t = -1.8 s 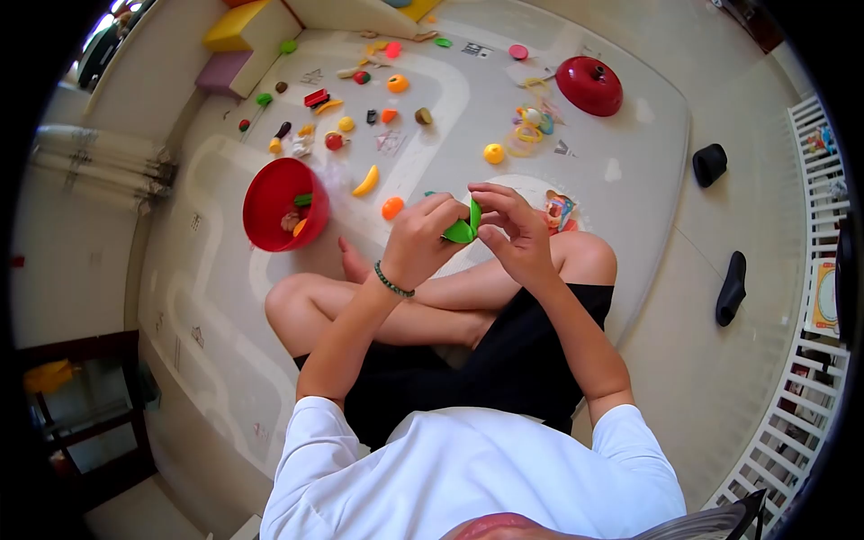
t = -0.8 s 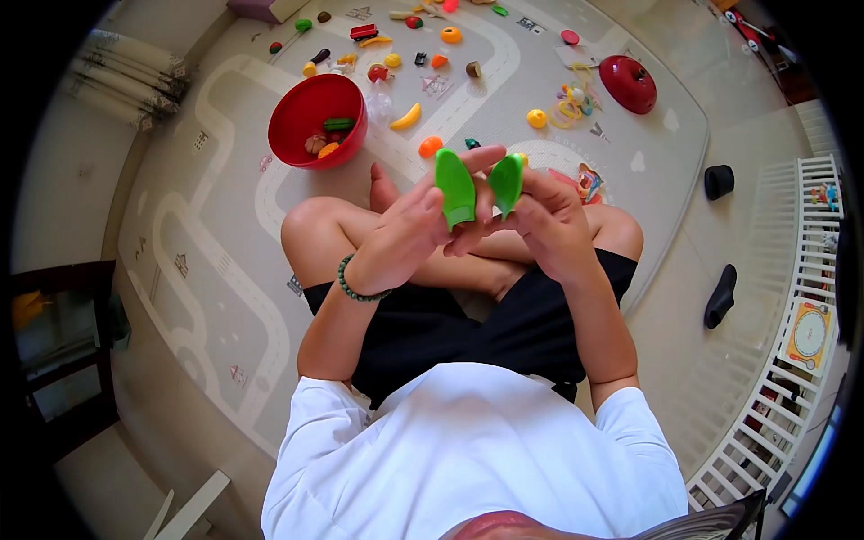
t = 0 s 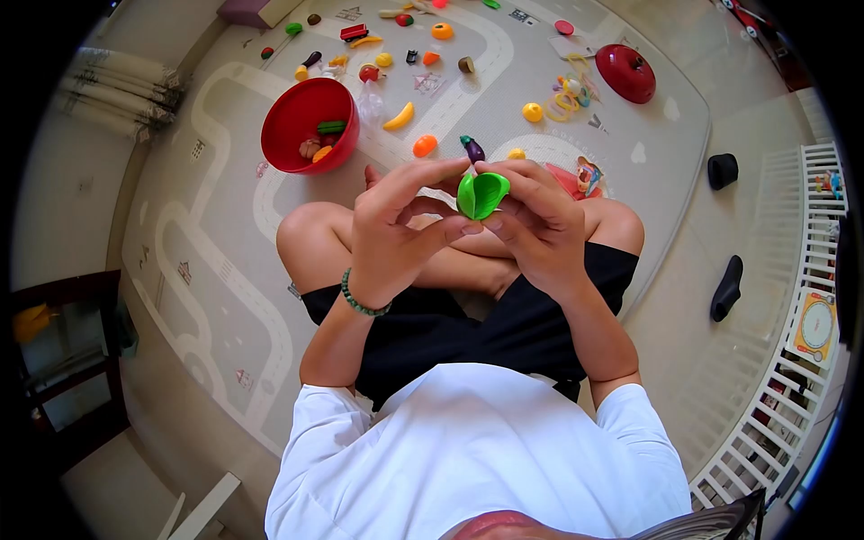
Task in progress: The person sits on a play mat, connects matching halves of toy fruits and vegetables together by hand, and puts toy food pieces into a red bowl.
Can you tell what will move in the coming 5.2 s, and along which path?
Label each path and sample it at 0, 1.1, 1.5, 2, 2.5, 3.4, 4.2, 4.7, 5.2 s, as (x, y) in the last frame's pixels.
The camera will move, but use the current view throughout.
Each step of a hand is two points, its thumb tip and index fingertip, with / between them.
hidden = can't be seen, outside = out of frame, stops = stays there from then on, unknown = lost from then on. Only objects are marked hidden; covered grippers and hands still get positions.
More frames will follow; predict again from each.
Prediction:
green toy leaf: (467, 194) (306, 104) (302, 115) (295, 135) (411, 192) (434, 193) (427, 206) (452, 232) (454, 236)
green toy leaf: (490, 193) (489, 198) (482, 190) (470, 179) (469, 208) (487, 183) (539, 187) (506, 215) (509, 227)
long green toy vegetable: (331, 127) (331, 127) (331, 125) (314, 121) (443, 171) (464, 170) (449, 202) (476, 218) (473, 229)
left hand: (473, 222)/(468, 161) (308, 112)/(306, 92) (315, 139)/(323, 127) (301, 133)/(328, 117) (436, 202)/(466, 167) (457, 201)/(454, 149) (443, 216)/(467, 168) (472, 240)/(482, 196) (474, 248)/(475, 210)
right hand: (486, 218)/(481, 165) (499, 202)/(482, 185) unknown

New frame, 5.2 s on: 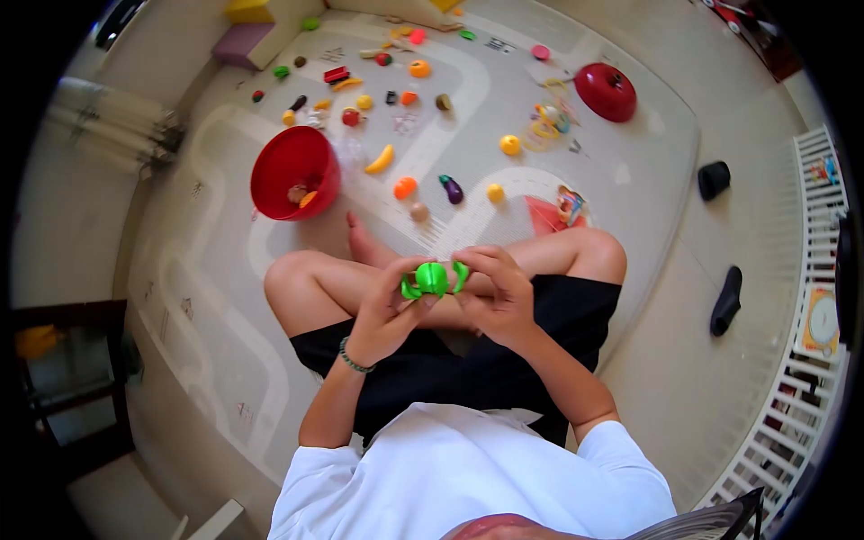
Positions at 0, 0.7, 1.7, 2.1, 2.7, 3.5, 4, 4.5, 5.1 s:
green toy leaf: (410, 288) (399, 275) (298, 178) (304, 87) hidden hidden hidden (397, 98) (329, 238)
green toy leaf: (460, 277) (431, 266) (503, 216) (463, 127) (444, 120) (444, 122) (448, 122) (457, 120) (443, 203)
long green toy vegetable: (432, 278) (426, 259) (310, 182) stops
green toy cabbage: (281, 73) (281, 73) (281, 73) (281, 73) (281, 81) (444, 54) (475, 105) stops
green toy leaf: (467, 34) (467, 34) (467, 34) (467, 34) (467, 34) (467, 34) (476, 40) (421, 102) (384, 196)
left hand: (431, 297)/(429, 261) (418, 285)/(417, 246) (299, 184)/(295, 176) (309, 88)/(305, 88) (278, 75)/(266, 93) (431, 48)/(436, 59) (465, 37)/(471, 34) (408, 86)/(429, 90) (371, 211)/(373, 190)
right hand: (458, 291)/(458, 254) (433, 283)/(423, 248) (506, 223)/(501, 206) (460, 131)/(457, 129) (444, 125)/(444, 117) (445, 129)/(448, 120) (448, 128)/(449, 119) (457, 124)/(461, 121) (460, 211)/(440, 173)

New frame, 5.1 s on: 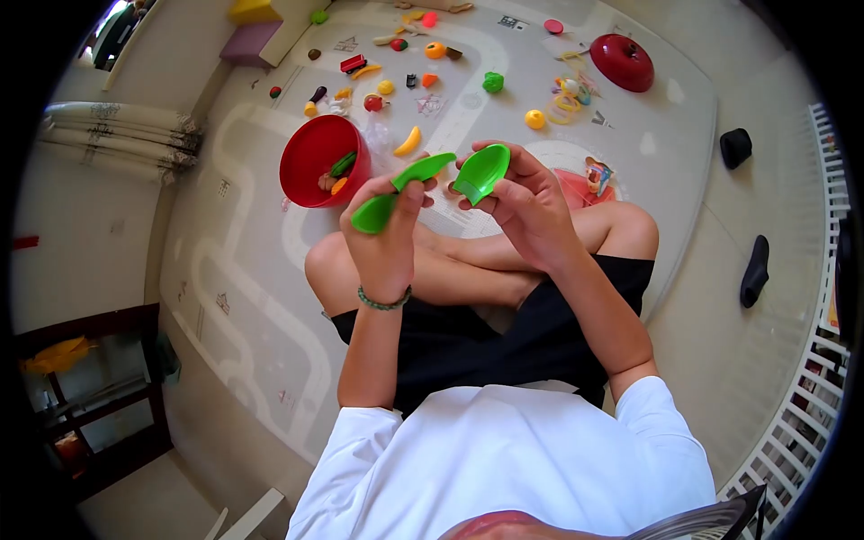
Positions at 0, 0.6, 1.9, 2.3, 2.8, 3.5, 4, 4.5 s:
green toy leaf: (374, 213) (431, 286) hidden hidden hidden hidden hidden hidden
green toy leaf: (482, 173) (473, 208) (481, 249) (467, 235) (392, 213) (390, 225) (457, 209) (501, 222)
green toy leaf: (424, 170) (462, 214) (465, 245) (455, 235) (387, 216) (386, 228) (452, 210) (493, 222)
left hand: (413, 185)/(413, 165) (450, 246)/(468, 217) (464, 253)/(459, 242) (448, 239)/(437, 228) (375, 226)/(367, 201) (376, 249)/(368, 209) (439, 250)/(440, 206) (473, 250)/(486, 218)
right hand: (499, 180)/(476, 145) (492, 223)/(463, 185) (477, 271)/(470, 233) (466, 254)/(454, 217) (402, 230)/(388, 201) (393, 244)/(383, 212) (447, 234)/(441, 193) (501, 238)/(495, 200)

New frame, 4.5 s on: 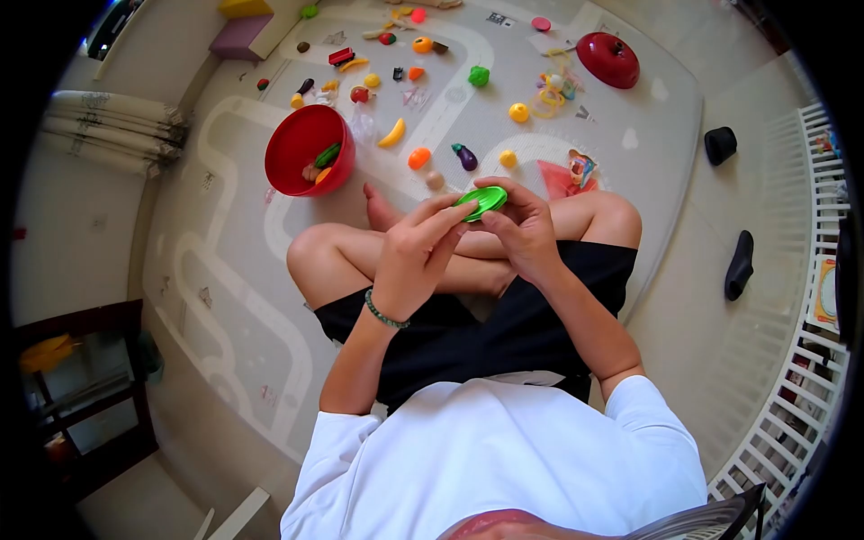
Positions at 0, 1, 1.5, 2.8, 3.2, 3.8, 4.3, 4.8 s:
yellow toy banana peel: (393, 134) (393, 134) (393, 134) (506, 124) (523, 123) (487, 202) (514, 188) (519, 205)
yellow toy banana peel: (354, 63) (354, 63) (354, 63) hidden (406, 51) (428, 138) (453, 252) (459, 240)
left hand: (456, 230)/(470, 198) (312, 174)/(322, 162) (384, 123)/(386, 114) (364, 58)/(366, 49) (389, 53)/(396, 49) (475, 178)/(487, 148) (422, 206)/(415, 188) (460, 248)/(455, 234)
right hand: (485, 218)/(479, 181) (489, 187)/(483, 186) (509, 163)/(505, 156) (513, 101)/(502, 99) (527, 98)/(509, 89) (499, 170)/(469, 142) (528, 177)/(502, 150) (532, 196)/(510, 163)

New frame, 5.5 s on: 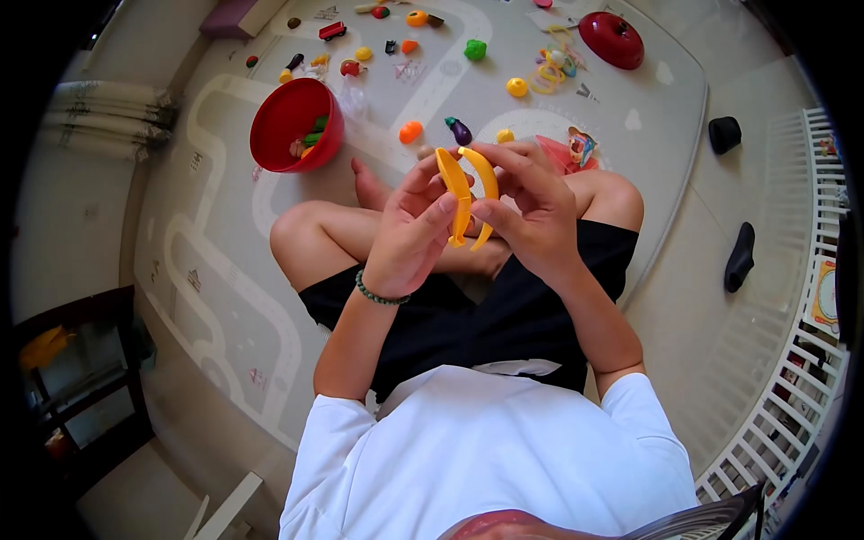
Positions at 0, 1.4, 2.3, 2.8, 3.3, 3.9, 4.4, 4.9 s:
yellow toy banana peel: (486, 192) (494, 212) (473, 185) (470, 190) (496, 167) (459, 178) (482, 179) (491, 221)
yellow toy banana peel: (456, 196) (456, 199) (462, 192) (452, 189) (454, 184) (451, 179) (446, 181) (458, 202)
left hand: (448, 199)/(457, 152) (464, 207)/(462, 168) (465, 210)/(465, 163) (451, 199)/(441, 148) (452, 193)/(442, 144) (456, 190)/(451, 146) (450, 190)/(432, 143) (460, 225)/(484, 194)
right hand: (473, 207)/(478, 149) (499, 199)/(497, 169) (484, 236)/(478, 214) (484, 216)/(482, 186) (503, 184)/(516, 151) (477, 208)/(470, 173) (493, 203)/(488, 156) (495, 193)/(466, 190)

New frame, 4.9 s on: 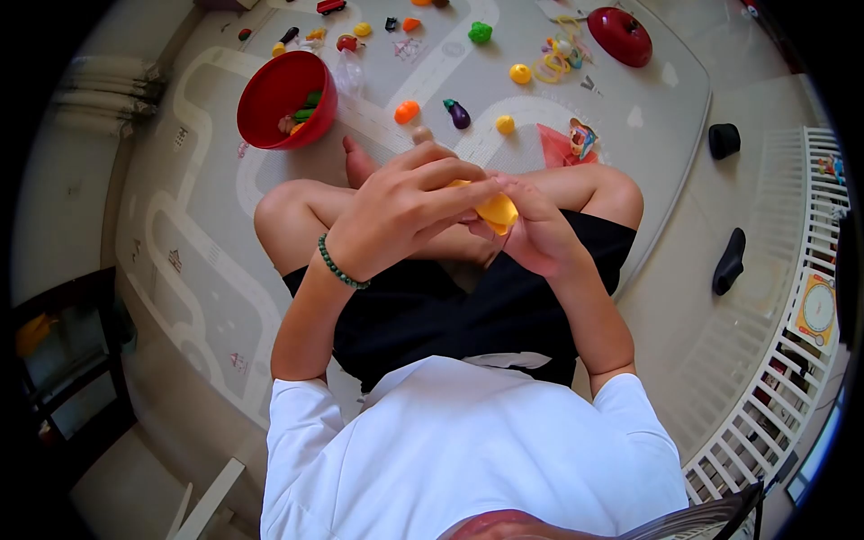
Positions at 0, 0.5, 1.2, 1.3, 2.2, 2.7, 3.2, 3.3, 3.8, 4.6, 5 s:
yellow toy banana peel: (497, 211) (483, 189) (444, 208) (423, 193) (376, 163) (295, 95) (311, 96) stops
yellow toy banana peel: (466, 189) (466, 176) (447, 202) (426, 187) (381, 157) (296, 92) (311, 96) stops
yellow toy corn half: (505, 124) (505, 124) (505, 124) (505, 124) (505, 124) (505, 124) (500, 103) (500, 101) (495, 94) (489, 85) (494, 69)
left hand: (466, 214)/(496, 183) (458, 201)/(467, 155) (434, 219)/(444, 194) (420, 204)/(426, 179) (377, 170)/(374, 149) (294, 97)/(284, 98) (404, 110)/(400, 95) (420, 127)/(415, 113) (369, 32)/(365, 26) (285, 36)/(276, 32) (285, 47)/(283, 35)
right hand: (503, 182)/(472, 176) (510, 190)/(470, 176) (473, 212)/(470, 175) (533, 219)/(525, 153) (698, 391)/(643, 337) (495, 128)/(501, 107) (490, 108)/(488, 100) (491, 102)/(490, 98) (487, 98)/(495, 89) (496, 82)/(488, 87) (505, 70)/(493, 67)

